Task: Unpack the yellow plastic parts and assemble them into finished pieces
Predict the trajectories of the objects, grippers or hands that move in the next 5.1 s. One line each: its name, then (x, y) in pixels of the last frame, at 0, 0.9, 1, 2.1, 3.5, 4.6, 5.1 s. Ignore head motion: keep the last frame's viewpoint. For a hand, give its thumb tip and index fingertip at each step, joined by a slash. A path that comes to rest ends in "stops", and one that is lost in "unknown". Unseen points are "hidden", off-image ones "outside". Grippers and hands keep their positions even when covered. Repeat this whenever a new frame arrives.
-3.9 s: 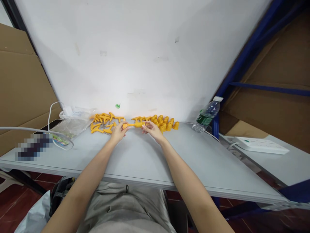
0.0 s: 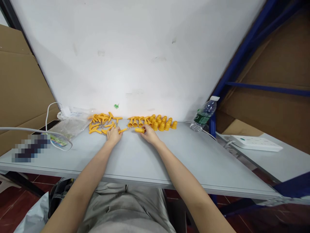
yellow T-handle screw: (123, 131) (128, 126) stops
yellow corkscrew sleeve: (139, 130) (140, 127) (140, 127) (140, 125) stops
left hand: (121, 132)/(120, 131) (126, 128)/(126, 121) (126, 128)/(126, 121) (127, 129)/(129, 124) stops
right hand: (141, 133)/(140, 129) (142, 129)/(140, 125) (142, 129)/(140, 125) (143, 121)/(142, 128) (141, 126)/(140, 120) (143, 121)/(141, 123) (140, 124)/(141, 125)

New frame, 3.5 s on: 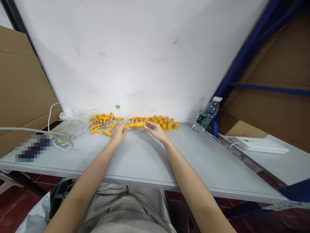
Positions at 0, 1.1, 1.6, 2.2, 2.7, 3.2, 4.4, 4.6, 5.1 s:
yellow T-handle screw: (128, 126) (129, 126) (129, 126) (133, 125) (128, 118) stops
yellow corkscrew sleeve: (140, 124) (141, 126) (140, 126) (141, 125) (128, 122) stops
left hand: (128, 128)/(129, 124) (129, 128)/(130, 125) (129, 128)/(130, 125) (126, 127)/(122, 117) (123, 128)/(121, 120) (123, 128)/(123, 121) (125, 130)/(126, 124) (126, 131)/(127, 126) (125, 131)/(127, 127)
right hand: (143, 127)/(141, 121) (144, 122)/(143, 123) (142, 125)/(142, 125) (141, 121)/(145, 123) (127, 123)/(127, 119) (126, 125)/(126, 123) (142, 122)/(142, 116) (170, 123)/(171, 117) (173, 130)/(171, 126)

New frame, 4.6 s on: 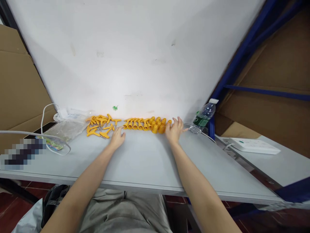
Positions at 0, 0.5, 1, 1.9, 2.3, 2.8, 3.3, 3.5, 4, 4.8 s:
yellow corkscrew sleeve: (173, 126) (174, 127) (179, 127) (139, 121) (135, 127) (136, 128) (138, 129) (136, 128) stops
yellow T-handle screw: (104, 135) (104, 135) (104, 135) (114, 124) (119, 128) (123, 128) stops
left hand: (123, 132)/(125, 127) (123, 133)/(125, 129) (121, 132)/(123, 129) (115, 127)/(117, 124) (116, 128)/(118, 126) (121, 129)/(122, 125) (124, 129)/(125, 124) (123, 129)/(124, 124) (123, 129)/(124, 124) (126, 129)/(125, 124)
right hand: (168, 124)/(169, 118) (171, 131)/(169, 128) (176, 129)/(176, 127) (142, 123)/(142, 117) (138, 129)/(137, 123) (137, 130)/(135, 124) (142, 121)/(144, 133) (140, 123)/(142, 133) (138, 128)/(139, 126) (138, 127)/(138, 121)

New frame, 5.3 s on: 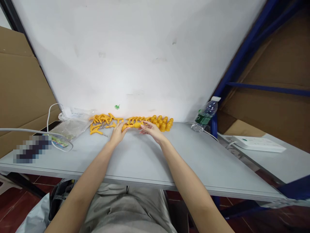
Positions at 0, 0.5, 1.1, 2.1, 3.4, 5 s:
yellow corkscrew sleeve: (138, 124) (137, 125) (147, 121) (147, 124) (151, 123) (151, 123)
yellow T-handle screw: (126, 127) (126, 127) (143, 114) (149, 118) stops
yellow corkscrew sleeve: hidden hidden hidden hidden (156, 134) (149, 130)
left hand: (128, 127)/(127, 122) (129, 127)/(127, 122) (128, 127)/(126, 121) (129, 129)/(129, 124) (128, 133)/(130, 131) (97, 131)/(95, 128)
right hand: (139, 125)/(139, 121) (139, 124)/(139, 122) (149, 124)/(145, 119) (152, 127)/(148, 117) (154, 130)/(157, 127) (145, 131)/(149, 130)

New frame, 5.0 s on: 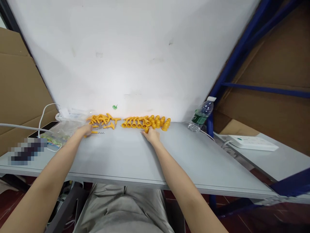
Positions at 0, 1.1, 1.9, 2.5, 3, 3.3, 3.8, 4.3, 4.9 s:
yellow T-handle screw: (92, 131) (121, 127) stops
yellow corkscrew sleeve: (146, 130) (139, 128) (138, 126) (136, 127) stops
left hand: (94, 131)/(93, 128) (118, 130)/(121, 125) (123, 128)/(126, 124) (124, 128)/(126, 124) (122, 127)/(125, 123) (124, 127)/(126, 123) stops
right hand: (142, 131)/(147, 130) (142, 131)/(140, 125) (139, 128)/(138, 123) (139, 126)/(140, 131) (137, 128)/(138, 125) (139, 123)/(142, 129) (140, 121)/(139, 128) (138, 127)/(137, 121) (138, 127)/(137, 122)

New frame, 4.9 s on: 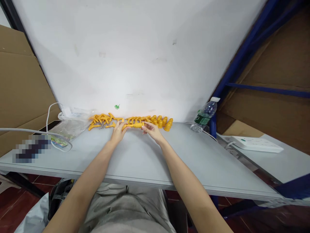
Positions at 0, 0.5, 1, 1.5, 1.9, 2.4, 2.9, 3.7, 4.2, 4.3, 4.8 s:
yellow T-handle screw: (126, 126) (126, 126) (126, 126) (129, 126) (142, 114) (143, 117) stops
yellow corkscrew sleeve: (139, 125) (138, 125) (139, 126) (139, 126) (145, 120) stops
yellow T-handle screw: (112, 126) (112, 126) (112, 126) (112, 126) (112, 126) (112, 126) (112, 126) (112, 126) (112, 128) (112, 128) (106, 118)
left hand: (128, 126)/(128, 124) (129, 126)/(128, 124) (129, 127)/(128, 124) (129, 127)/(128, 121) (128, 126)/(129, 123) (129, 127)/(130, 124) (130, 128)/(132, 128) (121, 130)/(124, 126) (110, 130)/(112, 126) (110, 130)/(112, 127) (108, 118)/(107, 118)

